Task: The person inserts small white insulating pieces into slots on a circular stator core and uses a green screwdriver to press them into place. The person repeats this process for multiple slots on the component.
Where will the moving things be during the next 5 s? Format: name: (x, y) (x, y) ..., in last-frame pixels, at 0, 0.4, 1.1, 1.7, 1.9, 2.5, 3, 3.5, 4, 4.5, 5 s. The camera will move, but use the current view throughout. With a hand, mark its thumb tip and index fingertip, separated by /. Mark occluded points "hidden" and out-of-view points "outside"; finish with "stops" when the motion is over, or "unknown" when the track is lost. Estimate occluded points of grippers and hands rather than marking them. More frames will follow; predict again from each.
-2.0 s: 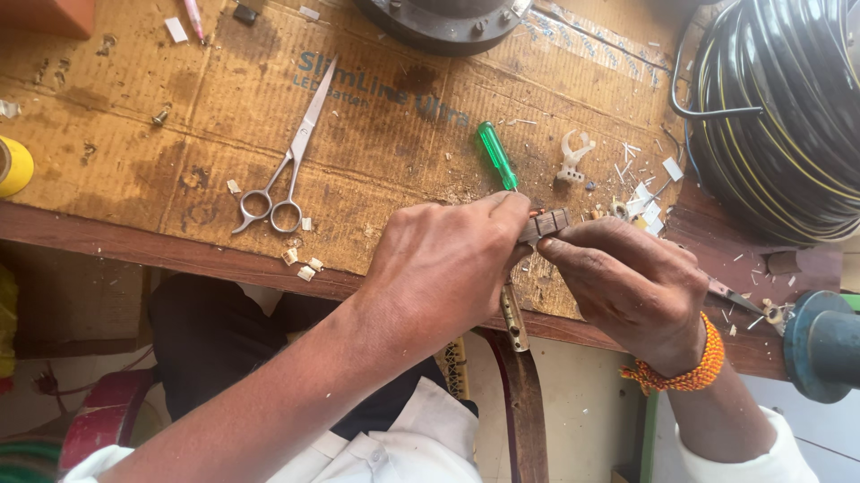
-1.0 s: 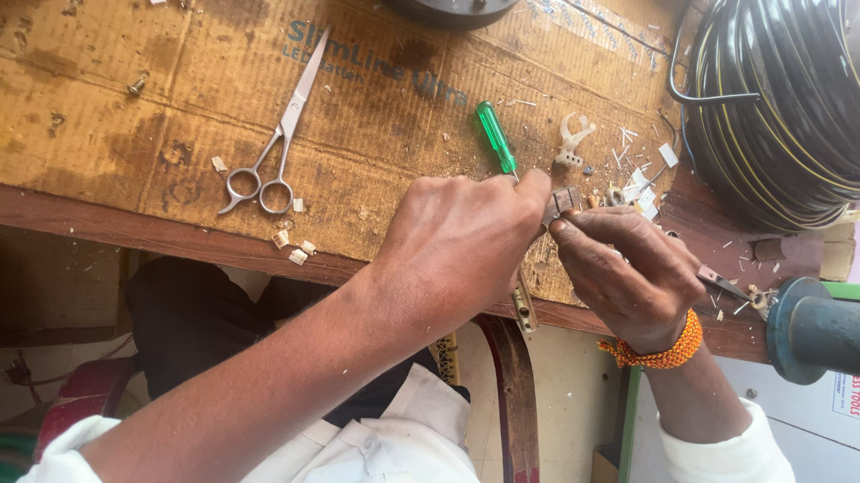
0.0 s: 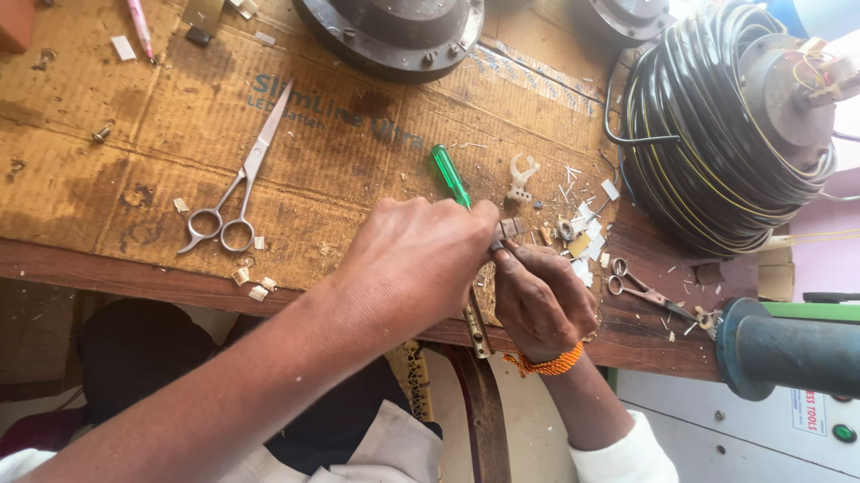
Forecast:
circular stator core with copper windings: (505, 229) (484, 219) (477, 217) (483, 268) (480, 276) (482, 272) (476, 274) (519, 229) (498, 223) (502, 195) (503, 201)
left hand: (456, 255)/(462, 238) (463, 239)/(454, 224) (455, 247)/(453, 220) (448, 280)/(473, 245) (472, 279)/(486, 242) (462, 285)/(493, 254) (465, 290)/(487, 260) (500, 243)/(499, 218) (487, 235)/(487, 215) (474, 205)/(470, 200) (485, 214)/(467, 190)
right hand: (497, 250)/(503, 248) (519, 261)/(498, 233) (504, 256)/(485, 233) (503, 301)/(519, 241) (492, 282)/(495, 227) (510, 292)/(505, 224) (505, 297)/(505, 247) (534, 259)/(547, 254) (521, 255)/(514, 242) (523, 229)/(517, 223) (518, 214)/(515, 207)

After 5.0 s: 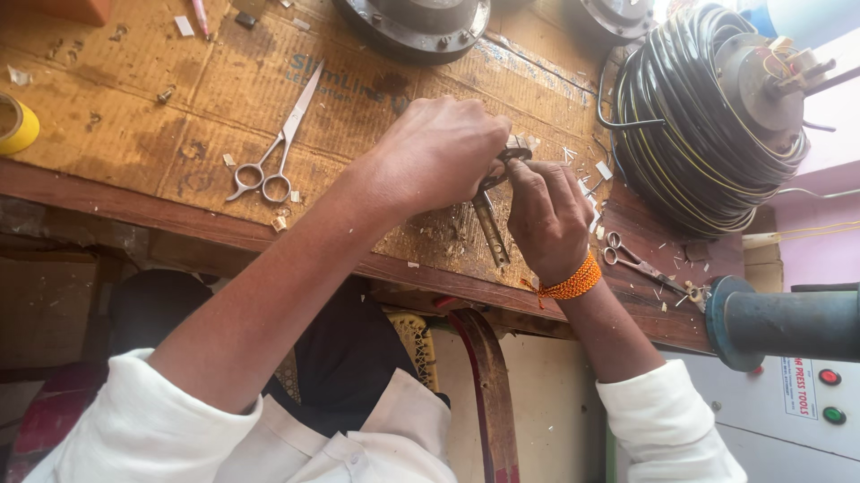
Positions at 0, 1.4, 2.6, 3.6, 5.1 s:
circular stator core with copper windings: (505, 158) (475, 231) (471, 220) (472, 217) (506, 229)
green screwdriver: (488, 145) (488, 145) (488, 145) (488, 145) (604, 307)
left hand: (490, 172)/(474, 152) (471, 256)/(468, 203) (472, 247)/(473, 217) (480, 241)/(464, 211) (483, 243)/(504, 207)
right hand: (518, 170)/(516, 161) (466, 258)/(500, 209) (493, 240)/(499, 222) (493, 232)/(501, 223) (586, 310)/(666, 281)

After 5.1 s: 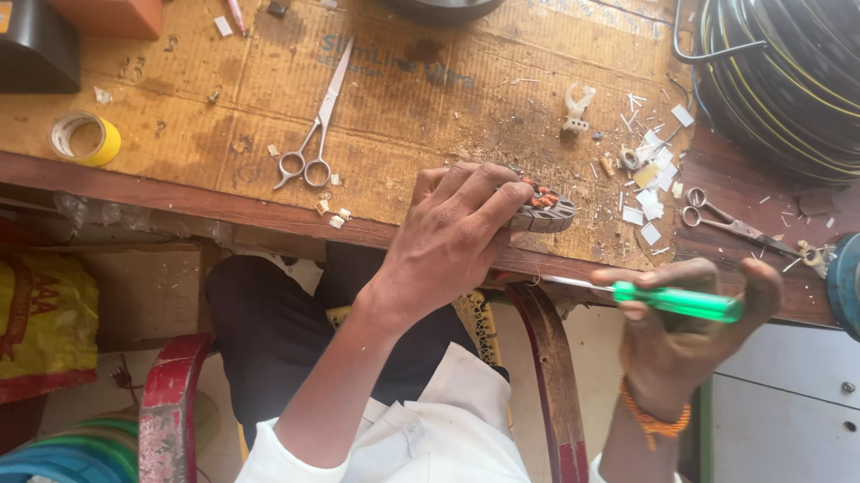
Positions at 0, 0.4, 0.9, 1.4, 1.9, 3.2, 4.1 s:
circular stator core with copper windings: (532, 211) (539, 212) (525, 199) (508, 190) (513, 197) stops
green screwdriver: (648, 297) (642, 284) (626, 275) (597, 267) (721, 293) (629, 231) (716, 242)
left hand: (508, 226)/(527, 186) (510, 227)/(534, 188) (517, 224)/(549, 209) (511, 215)/(524, 198) (509, 230)/(514, 200) (506, 232)/(514, 204) (512, 231)/(536, 196)
right hand: (628, 298)/(731, 266) (623, 272)/(669, 282) (587, 259)/(633, 262) (556, 250)/(578, 252) (699, 293)/(721, 262) (590, 227)/(615, 213) (696, 245)/(690, 198)

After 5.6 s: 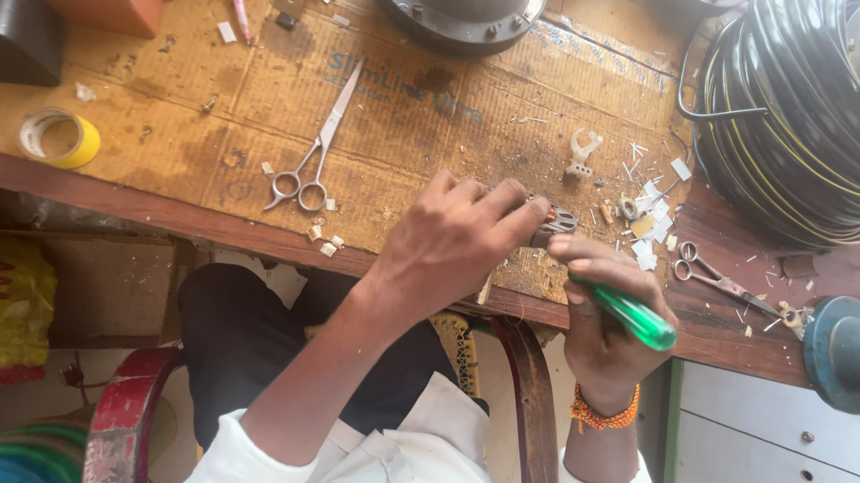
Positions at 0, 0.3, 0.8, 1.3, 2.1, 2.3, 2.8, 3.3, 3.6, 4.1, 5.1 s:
circular stator core with copper windings: (543, 223) (523, 216) (505, 223) (504, 221) (500, 238) (479, 235) (489, 232) (492, 221) (521, 218) (515, 213) (485, 205)
green screwdriver: (618, 306) (604, 345) (640, 310) (604, 308) (600, 173) (481, 162) stops
left hand: (517, 223)/(538, 198) (512, 236)/(541, 212) (478, 259)/(510, 210) (493, 244)/(536, 213) (498, 258)/(517, 172) (455, 264)/(482, 187) (461, 264)/(475, 229) (471, 254)/(483, 222) (490, 241)/(503, 215) (482, 227)/(517, 200) (531, 359)/(555, 334)
right hand: (572, 281)/(582, 269) (557, 307)/(566, 292) (607, 294)/(617, 285) (558, 275)/(569, 268) (597, 168)/(600, 145) (582, 181)/(578, 153) (511, 260)/(501, 189) (504, 244)/(482, 181) (530, 256)/(542, 182) (670, 273)/(681, 265) (632, 331)/(650, 309)

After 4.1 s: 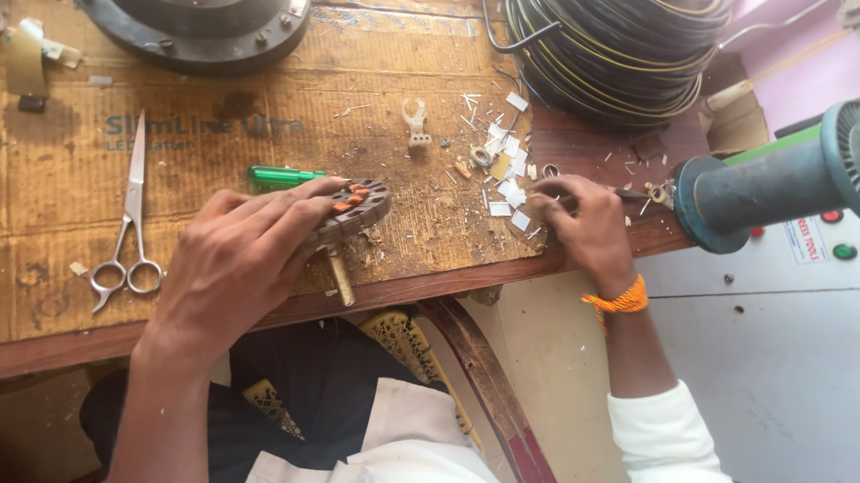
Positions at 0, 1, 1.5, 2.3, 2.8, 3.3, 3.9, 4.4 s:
circular stator core with copper windings: (336, 215) (303, 222) stops
small worn metal scissors: (626, 195) (626, 195) (587, 197) (511, 334) (489, 340) (495, 345) (578, 198) (587, 227)
small white insulating piece: hidden (433, 331) (407, 354) (473, 295) (472, 291) (463, 287) (429, 328) (361, 345)
left hand: (319, 239)/(331, 201) (427, 340)/(435, 308) (396, 358)/(403, 344) (467, 290)/(470, 280) (464, 286)/(467, 282) (456, 280)/(462, 280) (416, 332)/(417, 325) (351, 346)/(349, 345)
right hand: (534, 200)/(542, 188) (502, 273)/(505, 247) (570, 240)/(572, 233) (505, 416)/(490, 363) (492, 427)/(471, 374) (495, 420)/(485, 395) (579, 222)/(568, 199) (371, 347)/(369, 332)

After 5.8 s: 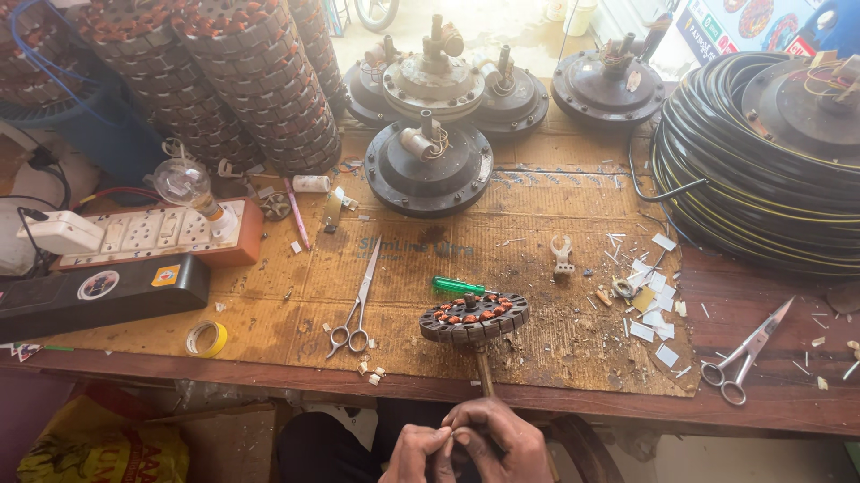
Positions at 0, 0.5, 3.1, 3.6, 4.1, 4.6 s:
left hand: (448, 432)/(443, 432) (476, 438)/(468, 430) (449, 472)/(448, 467) outside (461, 482)/(461, 477) outside/(478, 469)
right hand: (457, 430)/(460, 424) (479, 433)/(480, 415) (484, 479)/outside outside outside outside/(506, 471)

